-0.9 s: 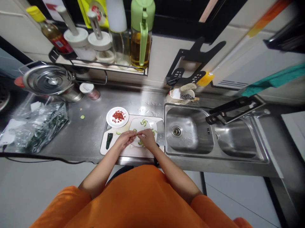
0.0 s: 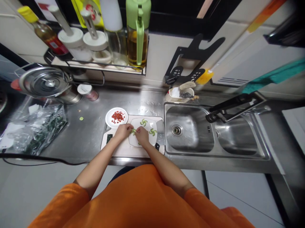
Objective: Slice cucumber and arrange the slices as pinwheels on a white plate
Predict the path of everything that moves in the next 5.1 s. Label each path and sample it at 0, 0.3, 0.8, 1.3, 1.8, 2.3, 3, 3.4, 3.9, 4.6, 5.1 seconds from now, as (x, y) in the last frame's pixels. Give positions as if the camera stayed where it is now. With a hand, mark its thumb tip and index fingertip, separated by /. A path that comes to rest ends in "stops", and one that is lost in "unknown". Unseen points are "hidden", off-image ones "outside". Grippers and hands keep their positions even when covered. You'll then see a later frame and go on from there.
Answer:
red goji berry: hidden hidden hidden hidden hidden hidden hidden (114, 123) (129, 131) (133, 131) (133, 131)
left hand: (131, 129)/(133, 130) (131, 129)/(133, 129) (131, 129)/(133, 130) (131, 129)/(133, 127) (130, 128)/(132, 126) (114, 126)/(114, 126) (111, 122)/(111, 122) (111, 122)/(111, 123) (129, 130)/(129, 131) (133, 131)/(132, 134) (131, 130)/(131, 130)
right hand: (137, 133)/(137, 132) (137, 132)/(136, 131) (137, 132)/(136, 132) (137, 132)/(136, 132) (137, 132)/(136, 132) (147, 137)/(146, 137) (148, 139)/(146, 139) (148, 139)/(146, 139) (145, 136)/(143, 137) (135, 132)/(135, 132) (135, 131)/(136, 133)

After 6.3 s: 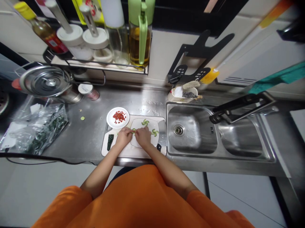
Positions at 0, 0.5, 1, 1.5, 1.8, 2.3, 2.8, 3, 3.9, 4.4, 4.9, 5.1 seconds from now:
red goji berry: hidden hidden hidden hidden hidden hidden (115, 122) (116, 125) (129, 123) (140, 125) (142, 123) (144, 123)
left hand: (130, 133)/(134, 132) (130, 133)/(134, 132) (130, 133)/(134, 132) (127, 131)/(130, 129) (116, 125)/(116, 123) (115, 120)/(114, 119) (114, 121)/(114, 123) (115, 124)/(115, 126) (126, 123)/(126, 122) (140, 125)/(140, 125) (139, 125)/(140, 123) (142, 123)/(143, 122)
right hand: (136, 132)/(136, 134) (136, 132)/(136, 134) (136, 133)/(136, 134) (137, 132)/(136, 134) (140, 133)/(139, 135) (142, 135)/(141, 137) (142, 134)/(141, 136) (141, 133)/(139, 135) (137, 128)/(135, 129) (141, 126)/(140, 127) (151, 122)/(149, 123) (148, 122)/(147, 123)

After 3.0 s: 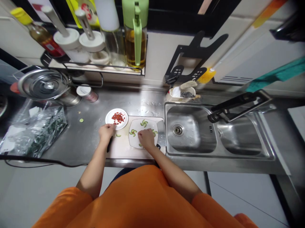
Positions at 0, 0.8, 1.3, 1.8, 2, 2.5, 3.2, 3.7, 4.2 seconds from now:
red goji berry: (115, 126) (127, 124) (138, 126) (140, 124) (143, 124) stops
left hand: (114, 125)/(113, 127) (125, 124)/(125, 123) (138, 126)/(138, 126) (138, 125)/(138, 124) (140, 124)/(142, 123) (143, 123)/(143, 124) (143, 123)/(143, 125) (143, 122)/(144, 124) (138, 122)/(139, 122)
right hand: (140, 134)/(138, 136) (135, 129)/(133, 130) (140, 126)/(139, 127) (150, 123)/(148, 123) stops

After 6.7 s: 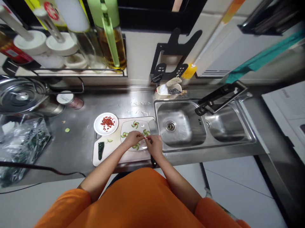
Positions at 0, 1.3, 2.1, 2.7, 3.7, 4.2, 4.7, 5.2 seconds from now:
red goji berry: hidden hidden hidden hidden (104, 125) (107, 129) (135, 142) (136, 144)
left hand: (143, 137)/(143, 138) (145, 132)/(146, 133) (144, 133)/(145, 132) (137, 132)/(138, 131) (103, 125)/(102, 124) (106, 127)/(106, 128) (134, 142)/(135, 145) (135, 144)/(135, 146)
right hand: (146, 139)/(146, 138) (148, 134)/(148, 134) (148, 134)/(148, 134) (150, 135)/(149, 135) (146, 138)/(145, 138) (144, 138)/(143, 138) (138, 142)/(137, 143) (138, 143)/(138, 145)

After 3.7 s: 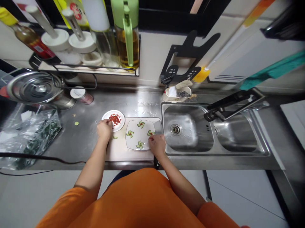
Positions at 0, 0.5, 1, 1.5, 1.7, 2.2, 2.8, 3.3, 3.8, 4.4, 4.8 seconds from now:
red goji berry: (111, 122) (114, 126) (139, 141) (140, 144) stops
left hand: (110, 122)/(109, 121) (112, 124)/(112, 125) (139, 142)/(139, 144) (139, 144)/(139, 146) (140, 144)/(139, 146) (139, 144)/(139, 147) (139, 145)/(139, 149) (139, 145)/(139, 147) (138, 145)/(139, 146) (127, 143)/(126, 142) (128, 144)/(125, 140)
right hand: (150, 139)/(149, 139) (149, 138)/(148, 138) (143, 142)/(141, 142) (142, 143)/(142, 145) (142, 144)/(142, 145) (142, 144)/(142, 145) (142, 144)/(142, 145) (142, 144)/(143, 145) (143, 144)/(143, 145) (153, 144)/(151, 141) (158, 144)/(156, 140)

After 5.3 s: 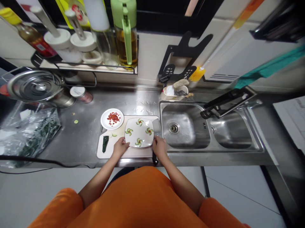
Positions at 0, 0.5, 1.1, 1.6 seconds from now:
right hand: (156, 141)/(153, 137) (156, 141)/(153, 137) (152, 139)/(152, 134) (146, 137)/(149, 130)

